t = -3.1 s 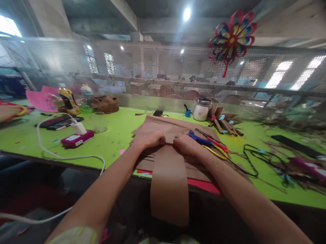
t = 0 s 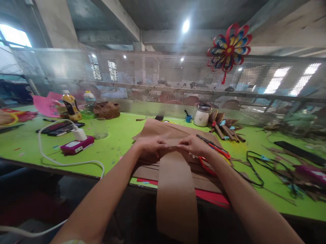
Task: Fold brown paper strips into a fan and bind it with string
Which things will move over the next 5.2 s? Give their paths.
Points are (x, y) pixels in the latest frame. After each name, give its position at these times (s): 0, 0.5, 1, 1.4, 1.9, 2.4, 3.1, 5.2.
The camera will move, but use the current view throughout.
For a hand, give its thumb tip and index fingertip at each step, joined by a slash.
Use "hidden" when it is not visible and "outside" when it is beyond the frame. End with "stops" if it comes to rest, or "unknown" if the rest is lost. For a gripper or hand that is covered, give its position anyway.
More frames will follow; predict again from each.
brown paper strip: (176, 190) (175, 185) (174, 187) (175, 186) (179, 178) (170, 183) (158, 197) (160, 205)
left hand: (171, 148)/(166, 154) (172, 147)/(167, 153) (172, 147)/(170, 151) (170, 146)/(163, 151) (169, 145)/(170, 146) (172, 140)/(174, 143) (166, 148)/(167, 149) (159, 149)/(159, 152)
right hand: (176, 147)/(178, 152) (176, 148)/(177, 152) (177, 146)/(180, 151) (180, 144)/(179, 147) (180, 142)/(174, 136) (176, 139)/(174, 142) (175, 150)/(174, 152) (171, 159)/(172, 158)

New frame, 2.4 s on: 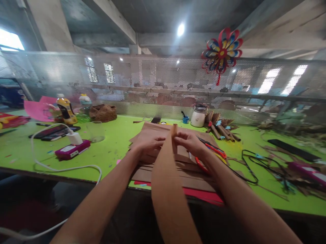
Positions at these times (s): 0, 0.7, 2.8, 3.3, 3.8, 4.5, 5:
brown paper strip: (168, 184) (157, 199) (158, 207) (162, 201) (159, 200) (164, 199) (164, 198)
left hand: (169, 141)/(171, 145) (164, 150)/(165, 151) (157, 152)/(157, 154) (165, 145)/(160, 150) unknown
right hand: (173, 140)/(171, 143) (172, 152)/(172, 154) (168, 160)/(170, 160) (170, 154)/(168, 149) (172, 152)/(172, 152) (169, 148)/(173, 154) (170, 150)/(174, 156)

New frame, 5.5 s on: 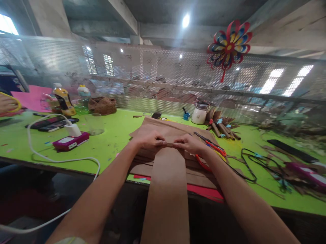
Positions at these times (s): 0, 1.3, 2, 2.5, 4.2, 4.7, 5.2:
brown paper strip: (168, 192) (166, 193) (169, 187) (173, 187) (165, 190) (165, 191) (179, 186)
left hand: (166, 144)/(161, 149) (166, 145)/(161, 149) (165, 141)/(159, 146) (170, 143)/(169, 148) unknown
right hand: (173, 146)/(176, 151) (175, 146)/(180, 152) (180, 138)/(178, 141) (177, 148)/(171, 142) (174, 150)/(172, 152) (172, 151)/(172, 151) (170, 144)/(171, 145)

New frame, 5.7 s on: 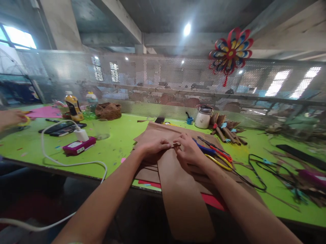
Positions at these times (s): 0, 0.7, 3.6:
brown paper strip: (181, 190) (177, 195) (156, 175)
right hand: (177, 147)/(173, 145) (178, 148)/(178, 152) (179, 141)/(177, 143)

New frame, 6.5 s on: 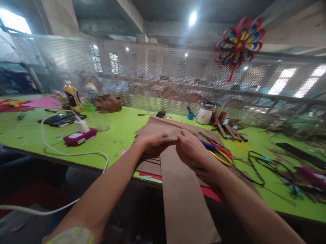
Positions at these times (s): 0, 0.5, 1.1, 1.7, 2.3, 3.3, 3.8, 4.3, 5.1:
brown paper strip: (182, 190) (179, 189) (184, 189) (193, 191) (192, 189) (179, 183) (179, 180) (167, 181) (166, 189)
right hand: (181, 141)/(180, 143) (181, 142)/(177, 138) (180, 139)/(183, 147) (179, 143)/(178, 147) (180, 140)/(180, 144) (185, 133)/(179, 135) (184, 139)/(177, 128) (178, 138)/(176, 144) (177, 148)/(175, 150)

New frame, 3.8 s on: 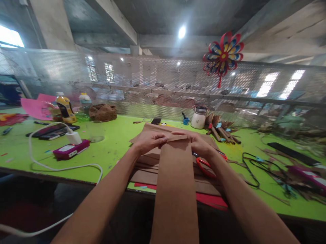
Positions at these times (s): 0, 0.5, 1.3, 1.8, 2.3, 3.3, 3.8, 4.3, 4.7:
brown paper strip: (176, 188) (164, 190) (164, 199) (165, 197) (165, 196) (166, 197) (178, 192) (171, 191) (173, 196)
left hand: (168, 139)/(167, 145) (166, 137)/(168, 141) (165, 154)/(165, 155) (160, 154)/(163, 155) unknown
right hand: (179, 146)/(172, 134) (173, 145)/(172, 151) (174, 155)/(172, 157) (178, 158)/(177, 158) (175, 159)/(176, 159) (173, 160)/(174, 160) (176, 151)/(174, 150) (175, 150)/(174, 149) (174, 147)/(177, 154)

